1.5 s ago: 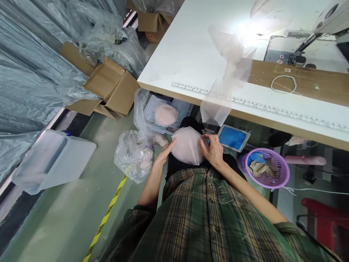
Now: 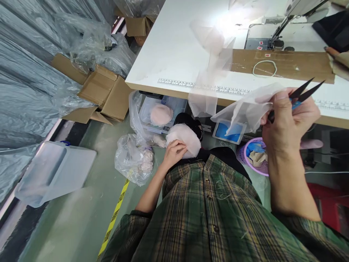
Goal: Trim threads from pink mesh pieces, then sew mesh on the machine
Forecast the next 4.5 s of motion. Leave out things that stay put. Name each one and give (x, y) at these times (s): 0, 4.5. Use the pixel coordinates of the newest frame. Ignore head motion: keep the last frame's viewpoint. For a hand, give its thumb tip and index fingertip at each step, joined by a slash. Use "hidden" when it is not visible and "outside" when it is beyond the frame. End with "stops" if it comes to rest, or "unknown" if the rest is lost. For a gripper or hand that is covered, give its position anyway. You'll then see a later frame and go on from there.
stack of pink mesh pieces: (183, 140) (142, 106)
left hand: (187, 149)/(187, 150) (133, 106)/(134, 106)

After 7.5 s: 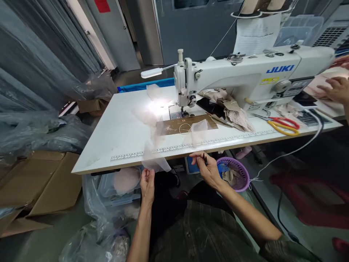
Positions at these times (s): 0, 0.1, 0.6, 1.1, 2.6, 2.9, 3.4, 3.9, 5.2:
blue-handled thread snips: (205, 158) (209, 153) (220, 127) (179, 179) (180, 202) (180, 202) (158, 194) (155, 203) (175, 193)
chain of pink mesh pieces: (153, 124) (150, 124) (153, 126) (141, 142) (148, 141) (147, 141) (147, 143) (146, 143) (147, 137)
pink mesh piece: (155, 160) (155, 165) (150, 166) (148, 222) (163, 213) (162, 219) (151, 223) (144, 227) hidden
pink mesh piece: hidden hidden hidden (146, 178) (151, 174) (151, 174) (151, 174) (151, 174) (151, 185)
left hand: (152, 169)/(151, 166) (157, 170)/(155, 168) (151, 174)/(150, 170) (157, 241)/(156, 241) (147, 193)/(156, 183) (165, 204)/(164, 203) (157, 205)/(162, 201) (155, 207)/(154, 212) (165, 203)/(165, 212)
right hand: (196, 157)/(190, 159) (202, 150)/(197, 149) (206, 125)/(208, 124) (168, 181)/(166, 181) (171, 208)/(173, 209) (171, 210)/(173, 209) (157, 194)/(163, 201) (155, 202)/(165, 210) (165, 197)/(168, 198)

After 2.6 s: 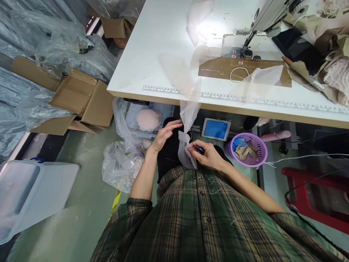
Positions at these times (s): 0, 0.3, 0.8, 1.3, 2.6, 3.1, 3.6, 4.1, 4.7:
blue-handled thread snips: (199, 150) (200, 150) (181, 136) (178, 142) (201, 141) (202, 150) (190, 136) (187, 145) (190, 133)
chain of pink mesh pieces: (188, 73) (187, 73) (186, 75) (184, 76) (188, 67) (194, 59) (197, 67) (198, 64) (198, 64)
pink mesh piece: (186, 151) (185, 155) (175, 154) (169, 154) hidden hidden hidden hidden hidden
pink mesh piece: (189, 111) (189, 111) (189, 111) (189, 111) (187, 120) (192, 160) (185, 157) (175, 154) (176, 153)
left hand: (172, 132)/(179, 127) (187, 145)/(185, 146) (180, 144)/(182, 143) (177, 145)/(174, 148) (185, 145)/(184, 152) (189, 144)/(192, 137) (186, 146)/(186, 145) (183, 145)/(182, 149) (184, 144)/(183, 146)
right hand: (190, 151)/(191, 153) (190, 152)/(191, 153) (181, 135)/(183, 144) (179, 141)/(184, 150) (191, 140)/(191, 142) (194, 151)/(190, 152) (194, 136)/(190, 146) (189, 141)/(187, 150) (181, 135)/(184, 142)

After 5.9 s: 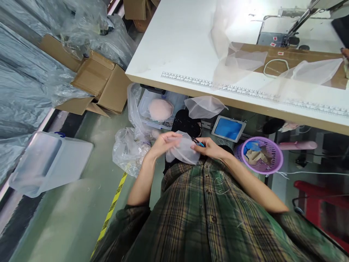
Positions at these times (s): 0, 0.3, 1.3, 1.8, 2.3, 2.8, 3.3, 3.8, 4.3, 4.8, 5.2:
blue-handled thread snips: (199, 143) (196, 140) (211, 155) (202, 131) (200, 127) (202, 135) (200, 138) (219, 123) (207, 151) (198, 134) (198, 136)
chain of pink mesh pieces: (226, 51) (226, 51) (226, 45) (223, 49) (221, 44) (221, 44) (221, 44) (220, 46) (226, 45) (221, 58) (214, 52)
pink mesh piece: (205, 107) (205, 107) (196, 142) (189, 143) (187, 142) (186, 144) (182, 145) hidden hidden hidden hidden
pink mesh piece: hidden hidden (222, 107) (222, 107) (222, 107) (222, 107) (222, 107) (204, 112) (193, 157) (195, 150) (190, 148)
left hand: (183, 143)/(182, 139) (173, 129)/(172, 124) (199, 127)/(207, 123) (196, 134)/(195, 135) (195, 133)/(194, 135) (192, 134)/(190, 136) (183, 133)/(180, 123) (199, 124)/(196, 127) (197, 143)/(202, 140) (196, 140)/(194, 139) (195, 139)/(193, 141)
right hand: (190, 148)/(195, 152) (188, 140)/(192, 145) (197, 155)/(194, 156) (206, 129)/(199, 139) (201, 130)/(201, 141) (193, 139)/(195, 141) (192, 139)/(194, 138) (204, 123)/(203, 122) (198, 154)/(194, 155) (201, 132)/(198, 143) (199, 135)/(199, 146)

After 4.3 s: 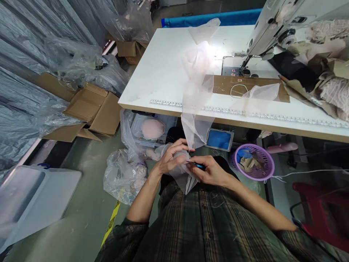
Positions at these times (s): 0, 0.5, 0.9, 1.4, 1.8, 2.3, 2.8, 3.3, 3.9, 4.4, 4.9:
blue-handled thread snips: (198, 165) (188, 150) (188, 152) (192, 155) (192, 155) (193, 134) (219, 161) (205, 149) (204, 155) (205, 151) (186, 139)
chain of pink mesh pieces: (196, 80) (196, 87) (190, 83) (190, 83) (190, 83) (189, 81) (191, 82) stops
pink mesh piece: (184, 173) (186, 166) (182, 164) (180, 165) (178, 161) (177, 161) hidden hidden hidden hidden hidden
pink mesh piece: (196, 130) (196, 130) (196, 130) (196, 130) (196, 130) (188, 116) (184, 156) (183, 153) (185, 154) (189, 155) (182, 154)
left hand: (187, 159)/(192, 155) (186, 155)/(186, 155) (186, 155)/(184, 157) (184, 155)/(183, 157) (179, 158)/(179, 149) (174, 151)/(172, 140) (183, 161)/(185, 156) (194, 156)/(191, 152) (167, 142)/(175, 131) (189, 145)/(189, 147) (186, 145)/(187, 146)
right hand: (190, 169)/(186, 171) (189, 148)/(190, 158) (189, 150)/(191, 161) (183, 162)/(185, 159) (185, 156)/(187, 157) (191, 133)/(189, 132) (207, 156)/(203, 153) (191, 150)/(194, 148) (196, 154)/(193, 155) (197, 151)/(194, 152) (186, 140)/(192, 149)

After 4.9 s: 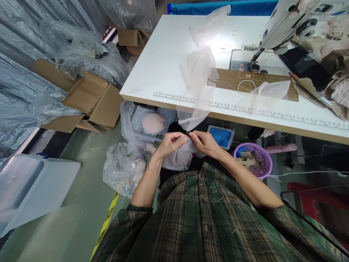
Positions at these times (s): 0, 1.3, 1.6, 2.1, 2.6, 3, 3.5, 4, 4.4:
blue-handled thread snips: (189, 134) (193, 145) (193, 143) (193, 153) (199, 155) (198, 155) (191, 148) (193, 147) (206, 139)
pink mesh piece: (185, 148) (177, 156) (177, 156) (176, 155) (180, 156) (178, 156) (180, 157) (180, 156) (180, 159)
left hand: (188, 140)/(189, 141) (177, 139)/(174, 141) (176, 141)/(175, 143) (172, 144)/(171, 142) (177, 145)/(178, 141) (192, 157)/(192, 158) (188, 146)/(186, 142) (188, 146)/(185, 142) (190, 129)/(182, 123)
right hand: (189, 135)/(194, 145) (192, 137)/(191, 155) (185, 151)/(187, 154) (186, 154)/(189, 159) (203, 149)/(199, 158) (202, 153)/(198, 159) (191, 149)/(191, 154) (194, 146)/(193, 154) (208, 141)/(201, 146)

